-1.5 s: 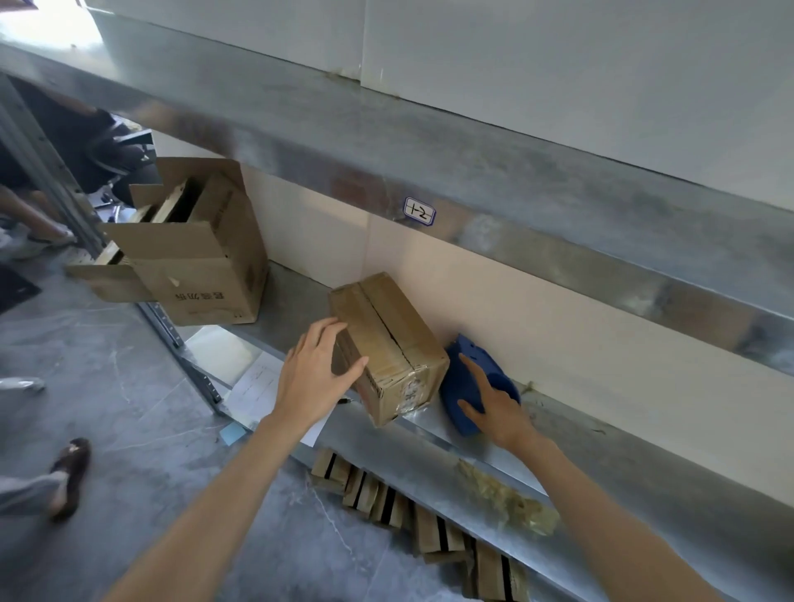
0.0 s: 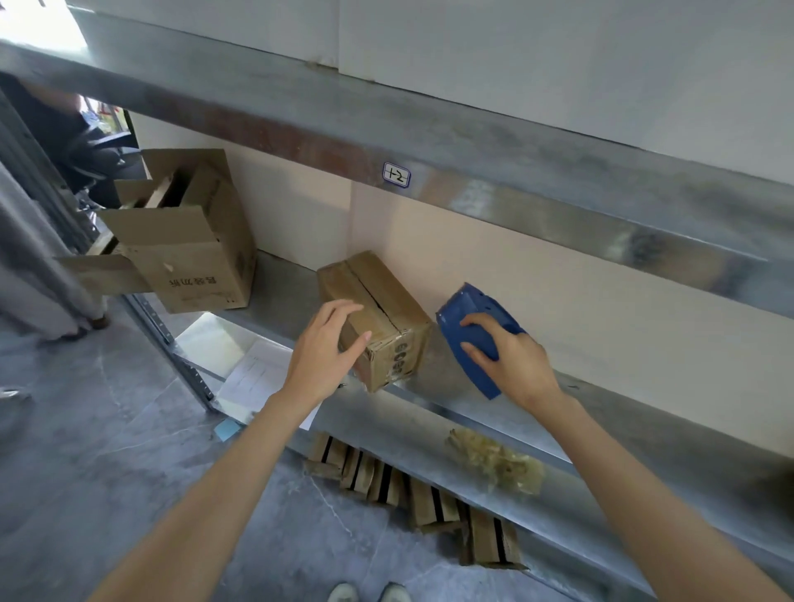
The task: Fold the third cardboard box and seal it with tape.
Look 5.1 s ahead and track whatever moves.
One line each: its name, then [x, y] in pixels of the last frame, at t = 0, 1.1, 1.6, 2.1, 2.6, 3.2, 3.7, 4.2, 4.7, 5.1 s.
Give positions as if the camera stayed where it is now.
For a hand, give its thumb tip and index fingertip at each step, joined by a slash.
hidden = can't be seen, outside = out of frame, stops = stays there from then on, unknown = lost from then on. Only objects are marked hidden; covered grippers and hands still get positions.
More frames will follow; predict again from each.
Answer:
blue tape dispenser: [479, 338] [419, 397] [447, 391] [465, 384] [463, 380] [461, 378] [459, 378] [455, 378] [455, 377] [458, 370]
left hand: [367, 331]/[363, 307] [363, 361]/[370, 357] [344, 341]/[345, 341] [346, 347]/[340, 347] [352, 345]/[345, 338] [357, 343]/[359, 313] [356, 334]/[363, 319] [363, 352]/[363, 319] [363, 345]/[363, 319] [396, 363]/[367, 314]
right hand: [467, 342]/[467, 321] [411, 418]/[396, 382] [439, 404]/[426, 375] [456, 393]/[444, 362] [454, 388]/[441, 359] [452, 390]/[439, 360] [450, 388]/[437, 359] [446, 389]/[435, 358] [445, 388]/[434, 358] [448, 382]/[437, 351]

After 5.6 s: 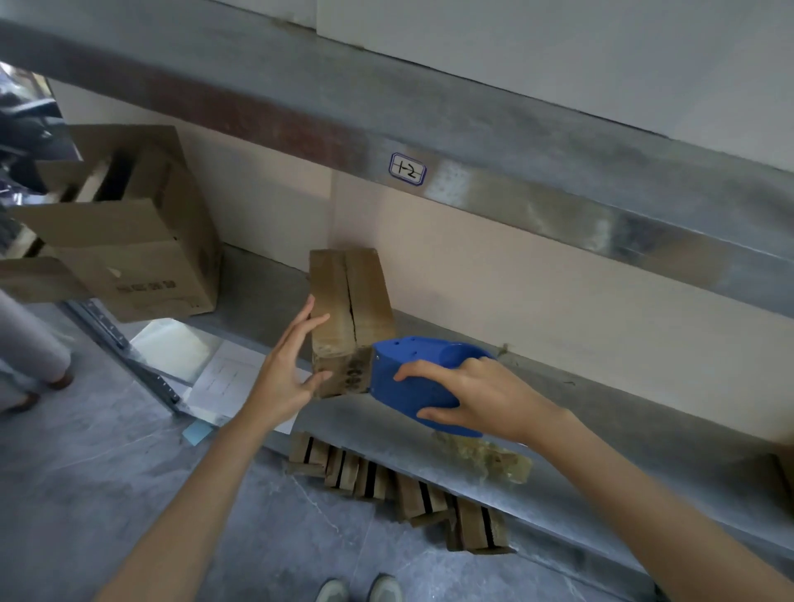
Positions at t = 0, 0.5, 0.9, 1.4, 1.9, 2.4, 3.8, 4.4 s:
blue tape dispenser: [429, 384] [441, 370] [454, 365] [493, 362] [471, 366] [454, 355] [447, 351] [469, 346]
right hand: [419, 405]/[398, 373] [437, 388]/[414, 362] [453, 384]/[429, 358] [490, 382]/[469, 359] [458, 379]/[444, 345] [430, 385]/[418, 349] [439, 357]/[442, 307] [385, 369]/[381, 322]

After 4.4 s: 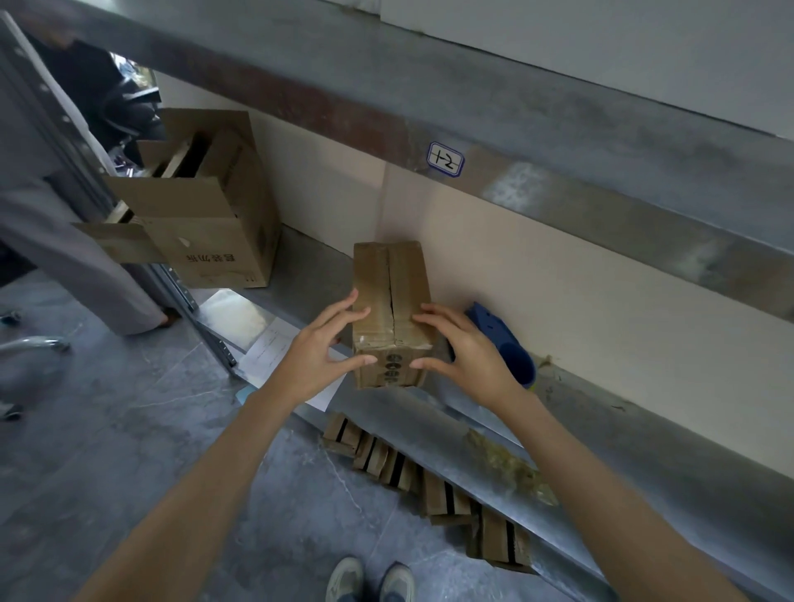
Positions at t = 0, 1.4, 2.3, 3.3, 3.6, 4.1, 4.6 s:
left hand: [376, 359]/[371, 308] [365, 334]/[368, 302] [347, 338]/[362, 301] [379, 352]/[364, 296] [386, 350]/[364, 296] [378, 358]/[364, 296] [377, 356]/[364, 299]
right hand: [412, 362]/[415, 315] [423, 327]/[423, 299] [446, 340]/[424, 308] [406, 353]/[417, 311] [399, 350]/[414, 308] [407, 355]/[415, 310] [409, 362]/[416, 311]

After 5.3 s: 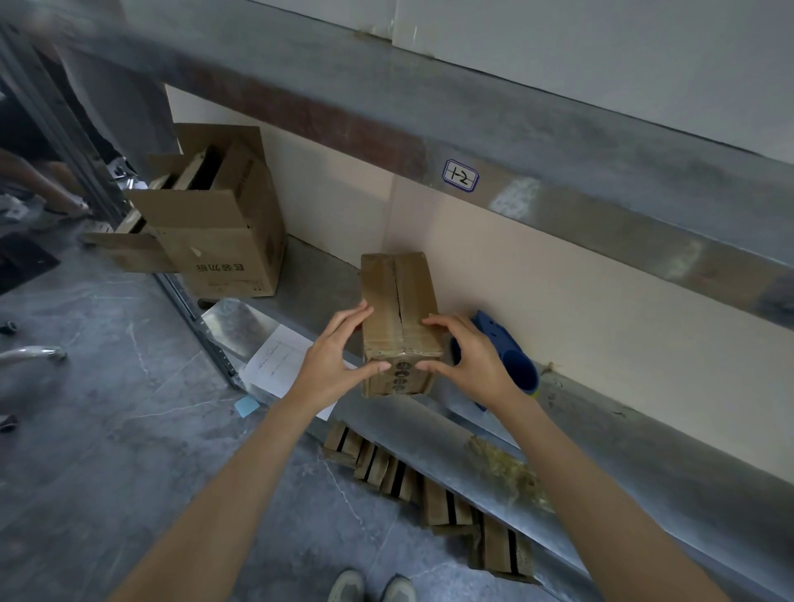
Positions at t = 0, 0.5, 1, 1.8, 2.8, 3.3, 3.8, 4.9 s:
small cardboard box with shipping label: [399, 323] [399, 324] [398, 323] [394, 328] [373, 313] [395, 310] stops
left hand: [393, 363]/[374, 305] [397, 360]/[374, 307] [397, 359]/[373, 307] [344, 349]/[337, 319] [346, 298]/[329, 261] [376, 287]/[368, 249] [378, 289]/[381, 257] [382, 290]/[387, 251]
right hand: [419, 362]/[425, 321] [412, 360]/[423, 323] [407, 358]/[421, 323] [384, 384]/[396, 349] [403, 327]/[425, 304] [426, 306]/[451, 288] [413, 297]/[427, 280] [411, 295]/[432, 271]

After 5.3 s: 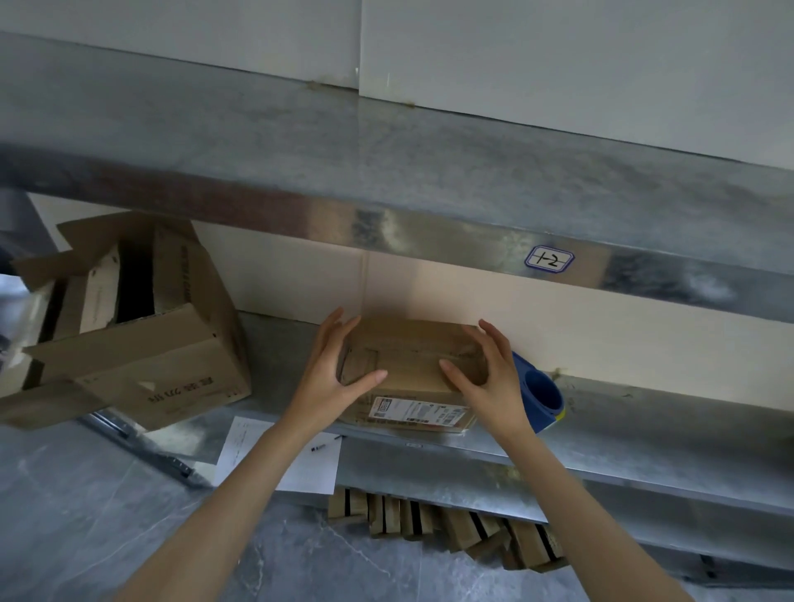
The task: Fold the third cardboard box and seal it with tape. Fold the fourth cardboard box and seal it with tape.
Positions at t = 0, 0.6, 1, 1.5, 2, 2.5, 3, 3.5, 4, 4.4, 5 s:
small cardboard box with shipping label: [409, 374] [413, 364] [419, 329] [510, 329] [661, 372] [740, 410] [730, 413] [718, 410] [719, 405] [760, 407] [760, 407]
left hand: [386, 372]/[361, 315] [377, 395]/[349, 328] [381, 366]/[349, 290] [508, 375]/[491, 290] [752, 455]/[740, 371] outside/[789, 380] outside outside outside outside/[785, 402] [614, 508]/[523, 423]
right hand: [444, 362]/[461, 326] [437, 399]/[466, 343] [446, 373]/[491, 315] [590, 400]/[643, 342] outside outside outside outside outside outside [653, 425]/[639, 359]

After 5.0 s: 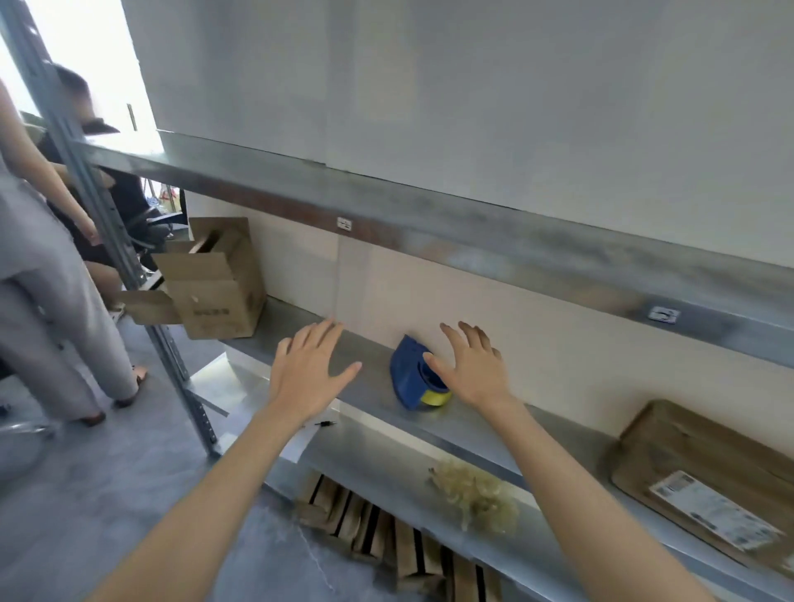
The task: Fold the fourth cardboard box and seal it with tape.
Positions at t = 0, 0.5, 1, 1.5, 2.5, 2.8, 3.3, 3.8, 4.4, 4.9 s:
tall open printed cardboard box: [216, 283] [216, 283] [216, 283] [216, 283] [258, 286] [257, 287] [251, 292] [256, 298] [296, 312] [321, 322]
left hand: [360, 359]/[341, 320] [267, 315]/[252, 286] [234, 276]/[219, 250] [206, 268]/[193, 246] [202, 280]/[195, 263] [206, 282]/[191, 257] [191, 276]/[182, 246] [196, 280]/[187, 248] [241, 285]/[243, 252] [281, 271]/[284, 255]
right hand: [429, 350]/[445, 320] [333, 311]/[351, 288] [282, 274]/[297, 254] [234, 262]/[253, 245] [258, 271]/[263, 246] [261, 267]/[263, 243] [251, 262]/[256, 239] [261, 268]/[266, 247] [294, 285]/[314, 269] [326, 301]/[338, 292]

